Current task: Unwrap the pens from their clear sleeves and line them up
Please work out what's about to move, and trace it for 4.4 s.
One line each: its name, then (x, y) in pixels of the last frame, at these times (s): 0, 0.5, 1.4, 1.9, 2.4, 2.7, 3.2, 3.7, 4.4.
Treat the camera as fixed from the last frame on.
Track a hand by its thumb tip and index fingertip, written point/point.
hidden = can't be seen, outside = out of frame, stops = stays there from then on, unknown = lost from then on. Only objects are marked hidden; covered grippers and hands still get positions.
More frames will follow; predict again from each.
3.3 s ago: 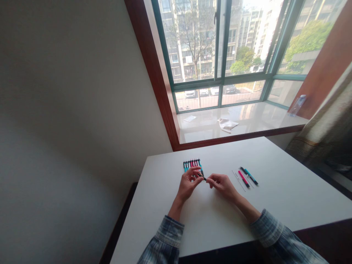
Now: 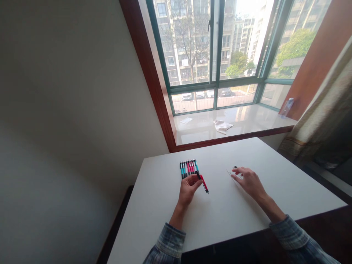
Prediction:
thin ink refill: (236, 177) (236, 177) (236, 177) (236, 177) (236, 177) (236, 177) (229, 176) (225, 176) (202, 169)
right hand: (233, 174)/(232, 172) (222, 166)/(222, 168) (215, 181)/(211, 182) (212, 173)/(212, 173) (204, 176)/(203, 176) (203, 178)/(202, 178) (232, 177)/(230, 175) (234, 179)/(228, 177) (205, 171)/(205, 171)

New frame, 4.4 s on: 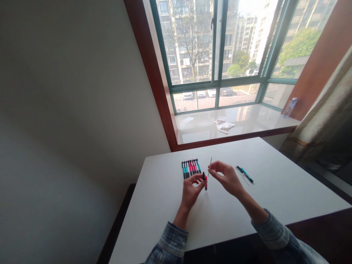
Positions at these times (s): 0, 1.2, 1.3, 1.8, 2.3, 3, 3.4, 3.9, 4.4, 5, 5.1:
pink pen barrel: (206, 183) (207, 184) (208, 184) (208, 185) (208, 185) (208, 187) (206, 185) (197, 179) stops
black pen grip section: (203, 176) (205, 177) (205, 177) (206, 178) (206, 178) (206, 176) (210, 162) (215, 163) (217, 167) stops
thin ink refill: (210, 167) (207, 172) (207, 172) (207, 173) (207, 174) (208, 173) (206, 173) (204, 171) (207, 174) stops
left hand: (207, 180)/(207, 176) (209, 181)/(208, 178) (209, 182)/(208, 179) (209, 182)/(208, 179) (209, 182)/(209, 179) (211, 182)/(210, 178) (208, 182)/(207, 178) (200, 178)/(201, 175) stops
right hand: (209, 171)/(209, 170) (229, 171)/(224, 168) (225, 169)/(221, 164) (211, 165)/(210, 157) (207, 169)/(205, 162) (205, 182)/(202, 168) (212, 161)/(211, 151) (215, 166)/(215, 158) (217, 170)/(211, 164) stops

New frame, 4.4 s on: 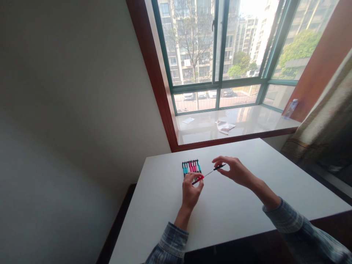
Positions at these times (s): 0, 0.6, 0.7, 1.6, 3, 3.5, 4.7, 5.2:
pink pen barrel: (199, 180) (199, 180) (199, 180) (203, 183) (205, 179) (206, 179) stops
black pen grip section: (219, 167) (220, 168) (219, 168) (213, 176) (212, 178) stops
left hand: (201, 179)/(203, 177) (201, 180)/(204, 178) (201, 180)/(204, 177) (207, 182)/(209, 179) (207, 181)/(210, 179) (208, 181)/(211, 180) stops
right hand: (219, 170)/(212, 163) (220, 170)/(213, 165) (219, 171)/(212, 166) (211, 179)/(206, 172) (217, 178)/(216, 179) (216, 178)/(216, 176) (216, 177)/(219, 182) (216, 177)/(218, 182)

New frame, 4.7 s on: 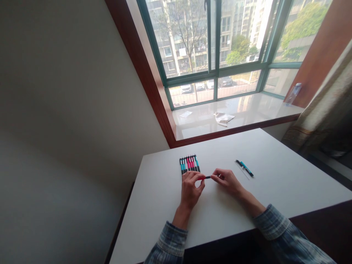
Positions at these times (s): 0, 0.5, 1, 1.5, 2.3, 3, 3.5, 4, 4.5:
pink pen barrel: (202, 178) (203, 179) (202, 178) (202, 178) (204, 168) (199, 176) (193, 182) (193, 177) (201, 160)
black pen grip section: (208, 177) (209, 178) (209, 177) (208, 177) (213, 168) (207, 184) (197, 193) (196, 188) (202, 167)
left hand: (203, 180)/(206, 178) (204, 180)/(207, 179) (204, 179)/(207, 179) (204, 179)/(207, 179) (193, 173)/(188, 162) (191, 170)/(188, 165) (189, 172)/(187, 170) (185, 171)/(183, 167) (183, 170)/(181, 167)
right hand: (211, 176)/(214, 181) (211, 176)/(214, 181) (212, 178)/(212, 176) (211, 176)/(212, 178) (216, 169)/(217, 171) (208, 187)/(210, 186) (203, 205)/(197, 201) (200, 199)/(195, 195) (203, 172)/(200, 169)

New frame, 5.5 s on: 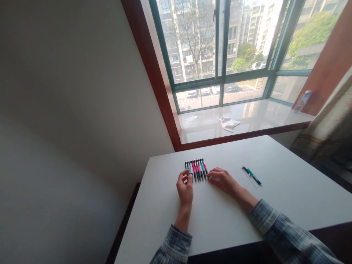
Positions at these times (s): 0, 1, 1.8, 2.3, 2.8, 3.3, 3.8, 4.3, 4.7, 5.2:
black pen grip section: (245, 169) hidden (243, 170) (215, 180) (211, 179) (206, 178) stops
small silver pen tip: hidden hidden hidden (245, 167) (245, 167) (243, 166) (218, 168) (213, 174) stops
left hand: (191, 174)/(190, 171) (189, 174)/(189, 172) (188, 175)/(188, 173) (204, 175)/(203, 174) (213, 182)/(211, 180) (208, 181)/(207, 179) (205, 178)/(205, 176) (208, 177)/(209, 176) stops
right hand: (209, 179)/(207, 178) (240, 166)/(234, 158) (250, 176)/(238, 164) (217, 184)/(210, 172) (215, 184)/(211, 175) (243, 166)/(242, 166) (219, 169)/(217, 167) (214, 175)/(212, 173) stops

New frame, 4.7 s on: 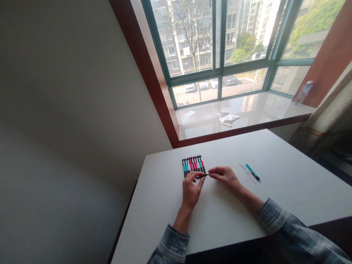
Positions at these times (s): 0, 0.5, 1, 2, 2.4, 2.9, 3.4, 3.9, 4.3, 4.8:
teal pen barrel: (252, 172) (252, 172) (252, 172) (252, 172) (252, 172) (252, 172) (252, 172) (256, 173) (258, 174) (215, 183)
right hand: (210, 174)/(208, 172) (209, 175)/(208, 173) (210, 172)/(212, 181) (209, 173)/(209, 175) (208, 175)/(210, 178) (207, 180)/(207, 182) (206, 183)/(205, 184) (245, 167)/(245, 167) (258, 175)/(258, 172) (217, 182)/(213, 178)

